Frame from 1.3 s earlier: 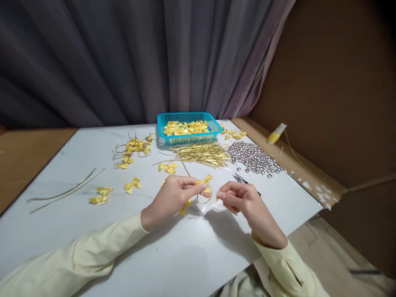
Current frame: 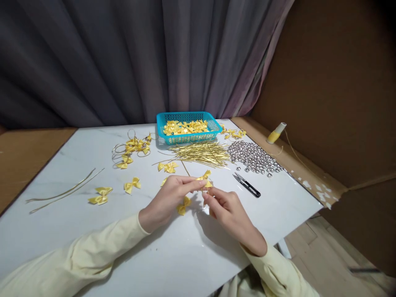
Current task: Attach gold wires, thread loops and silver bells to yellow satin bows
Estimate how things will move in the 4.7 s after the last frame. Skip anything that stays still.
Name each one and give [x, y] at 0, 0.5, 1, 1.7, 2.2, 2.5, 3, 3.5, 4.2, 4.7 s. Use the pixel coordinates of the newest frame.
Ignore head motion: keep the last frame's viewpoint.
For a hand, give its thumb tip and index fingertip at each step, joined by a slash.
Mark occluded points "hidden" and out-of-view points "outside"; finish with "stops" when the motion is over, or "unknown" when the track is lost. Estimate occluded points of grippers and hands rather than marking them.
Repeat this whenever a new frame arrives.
yellow satin bow with gold loop and silver bell: [205, 180] [205, 180] [201, 173] [203, 176] [204, 176] [206, 177] [205, 176] [204, 178] [204, 182] [207, 181]
left hand: [207, 181]/[210, 194] [207, 180]/[211, 187] [202, 174]/[207, 177] [207, 178]/[206, 189] [208, 179]/[205, 194] [204, 177]/[207, 189] [206, 178]/[205, 191] [199, 178]/[201, 191] [205, 185]/[202, 195] [204, 181]/[204, 194]
right hand: [205, 195]/[207, 209] [204, 194]/[206, 210] [207, 195]/[205, 193] [203, 193]/[200, 203] [204, 191]/[204, 204] [204, 190]/[204, 204] [204, 189]/[206, 204] [204, 189]/[208, 206] [201, 195]/[208, 214] [204, 195]/[213, 215]

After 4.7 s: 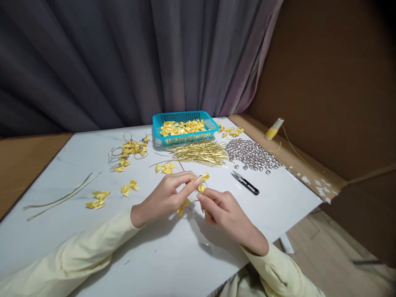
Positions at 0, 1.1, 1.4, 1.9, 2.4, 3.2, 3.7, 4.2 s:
yellow satin bow with gold loop and silver bell: [202, 181] [200, 180] [195, 175] [201, 191] [202, 201] [204, 207] [207, 202] [208, 197]
left hand: [200, 181]/[200, 194] [201, 183]/[201, 193] [196, 176]/[192, 187] [204, 190]/[200, 202] [205, 200]/[199, 212] [207, 206]/[198, 218] [208, 201]/[202, 218] [206, 200]/[201, 214]
right hand: [199, 196]/[209, 215] [198, 194]/[206, 213] [195, 199]/[196, 204] [210, 191]/[212, 187] [207, 199]/[210, 211] [212, 209]/[216, 227] [211, 209]/[212, 210] [214, 202]/[223, 188]

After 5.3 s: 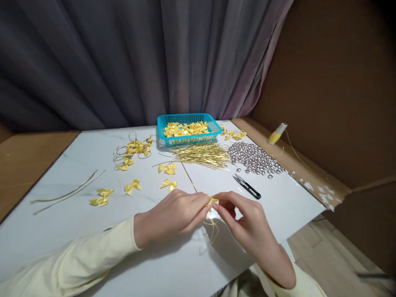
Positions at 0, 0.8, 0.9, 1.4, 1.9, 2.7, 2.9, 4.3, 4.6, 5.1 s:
yellow satin bow with gold loop and silver bell: [212, 203] [213, 213] [213, 213] [212, 211] [211, 207] [209, 193] [210, 191] [205, 187] [215, 200] [215, 205]
left hand: [209, 207]/[202, 215] [210, 217]/[199, 224] [211, 216]/[201, 220] [213, 216]/[214, 212] [215, 204]/[208, 214] [207, 190]/[207, 195] [209, 194]/[209, 195] [201, 191]/[201, 190] [211, 199]/[213, 204] [218, 204]/[220, 208]
right hand: [218, 205]/[213, 203] [220, 212]/[213, 220] [221, 214]/[214, 222] [223, 213]/[215, 221] [221, 209]/[215, 212] [213, 198]/[215, 199] [208, 200]/[211, 202] [246, 184]/[246, 183] [225, 207]/[221, 195] [221, 209]/[218, 210]

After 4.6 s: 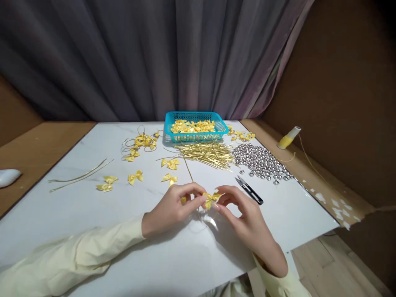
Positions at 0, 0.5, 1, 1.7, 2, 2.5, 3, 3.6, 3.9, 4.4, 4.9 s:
yellow satin bow with gold loop and silver bell: [210, 199] [210, 204] [208, 205] [208, 207] [209, 211] [210, 221] [212, 218] [213, 219] [211, 221] [215, 212] [216, 218]
left hand: [206, 197]/[208, 202] [212, 203]/[214, 207] [208, 200]/[210, 209] [207, 199]/[207, 213] [207, 201]/[204, 218] [209, 211]/[205, 227] [213, 215]/[212, 221] [211, 219]/[212, 225] [209, 224]/[211, 229] [205, 238]/[216, 229] [205, 247]/[219, 248]
right hand: [219, 207]/[217, 194] [215, 208]/[212, 209] [216, 211]/[218, 202] [217, 208]/[217, 206] [220, 214]/[209, 205] [220, 222]/[219, 208] [221, 222]/[220, 211] [218, 226]/[215, 221] [221, 224]/[212, 227] [230, 230]/[219, 214] [230, 227]/[221, 217]

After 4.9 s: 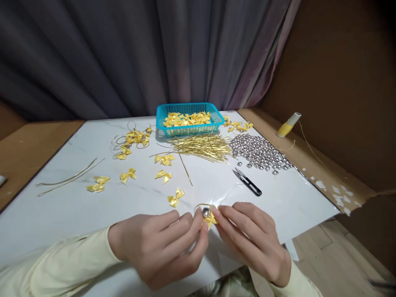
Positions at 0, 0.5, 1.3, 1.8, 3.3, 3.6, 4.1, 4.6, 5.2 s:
yellow satin bow with gold loop and silver bell: [209, 216] [209, 209] [207, 200] [205, 201] [206, 200] [209, 199] [212, 202] [213, 200] [216, 198]
needle with thin yellow thread: hidden hidden hidden [220, 203] [272, 220] [213, 219] hidden hidden hidden
left hand: [197, 248]/[212, 249] [197, 217]/[207, 214] [207, 199]/[203, 207] [206, 199]/[202, 210] [205, 199]/[204, 210] [208, 199]/[208, 211] [210, 208]/[212, 214] [212, 206]/[212, 209] [220, 204]/[214, 208]
right hand: [224, 225]/[213, 216] [224, 220]/[213, 210] [216, 199]/[214, 195] [227, 196]/[222, 195] [336, 226]/[327, 224] [217, 222]/[218, 240] [211, 222]/[221, 241] [212, 215]/[222, 235] [217, 213]/[221, 230]

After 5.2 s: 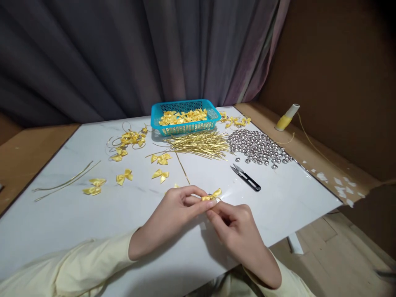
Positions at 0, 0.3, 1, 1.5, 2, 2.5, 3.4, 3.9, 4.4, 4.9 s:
yellow satin bow with gold loop and silver bell: [211, 196] [213, 196] [211, 194] [210, 195] [213, 201] [210, 196] [212, 195] [216, 203] [216, 202] [212, 197]
needle with thin yellow thread: hidden hidden hidden [226, 222] [233, 221] [228, 215] [213, 220] [224, 215] [233, 220] [217, 216]
left hand: [214, 202]/[210, 207] [216, 201]/[211, 205] [211, 195]/[210, 203] [208, 198]/[208, 202] [212, 209]/[210, 212] [210, 198]/[208, 204] [213, 195]/[214, 204] [211, 213]/[214, 216] [210, 204]/[214, 210] [214, 199]/[215, 209]
right hand: [212, 211]/[216, 229] [211, 210]/[216, 229] [221, 209]/[222, 184] [221, 210]/[221, 208] [226, 189]/[223, 200] [230, 205]/[237, 221] [221, 225]/[225, 244] [226, 206]/[230, 224] [232, 197]/[237, 212] [221, 216]/[231, 235]

